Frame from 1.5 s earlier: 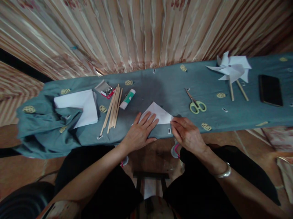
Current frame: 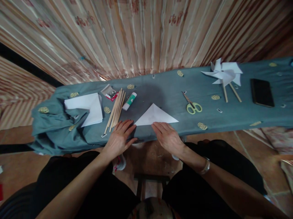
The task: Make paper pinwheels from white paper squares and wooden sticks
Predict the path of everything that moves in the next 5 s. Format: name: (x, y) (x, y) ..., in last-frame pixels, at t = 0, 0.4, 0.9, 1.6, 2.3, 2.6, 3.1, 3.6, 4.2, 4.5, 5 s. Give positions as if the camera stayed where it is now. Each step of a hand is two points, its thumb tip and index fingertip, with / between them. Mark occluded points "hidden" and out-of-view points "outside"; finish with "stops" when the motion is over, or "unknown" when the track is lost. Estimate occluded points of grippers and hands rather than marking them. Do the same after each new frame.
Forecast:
white paper square with diagonal creases: (155, 116) (154, 116) (153, 116) (153, 117) (148, 113) (157, 117) (156, 118) (145, 96) (121, 83) (107, 79) (108, 78)
green-handled scissors: (191, 105) (191, 105) (191, 105) (191, 105) (191, 105) (191, 105) (191, 105) (190, 104) (155, 117) (151, 123) (146, 125)
left hand: (136, 138)/(136, 126) (135, 137)/(136, 126) (135, 136)/(137, 127) (134, 137)/(135, 128) (142, 115)/(148, 116) (149, 123)/(154, 117) (149, 114)/(149, 115) (134, 94)/(132, 93) (108, 85)/(105, 86) (96, 83)/(94, 83) (96, 82)/(95, 84)
right hand: (157, 132)/(152, 125) (178, 129)/(174, 123) (165, 111)/(163, 103) (156, 106)/(155, 106) (150, 127)/(146, 128) (156, 134)/(151, 125) (178, 109)/(172, 106) (189, 108)/(192, 107) (159, 118)/(154, 114) (152, 125)/(148, 121) (151, 128)/(140, 125)

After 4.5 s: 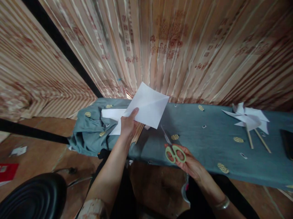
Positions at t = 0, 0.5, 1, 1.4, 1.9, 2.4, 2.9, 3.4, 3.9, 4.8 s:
white paper square with diagonal creases: (147, 106) (148, 105) (157, 111) (159, 111) (159, 111) (160, 112) (160, 112) (159, 113) (160, 112) (162, 115)
left hand: (140, 107)/(136, 106) (140, 107)/(136, 106) (149, 112)/(145, 110) (151, 112)/(146, 111) (151, 112)/(147, 112) (152, 113)/(147, 113) (152, 114)/(148, 113) (151, 114)/(148, 114) (152, 114)/(148, 114) (154, 116)/(151, 114)
right hand: (176, 152)/(170, 147) (177, 156)/(163, 148) (170, 155)/(160, 145) (168, 155)/(160, 145) (168, 154)/(160, 144) (169, 153)/(160, 145) (168, 153)/(160, 145) (167, 152)/(159, 146) stops

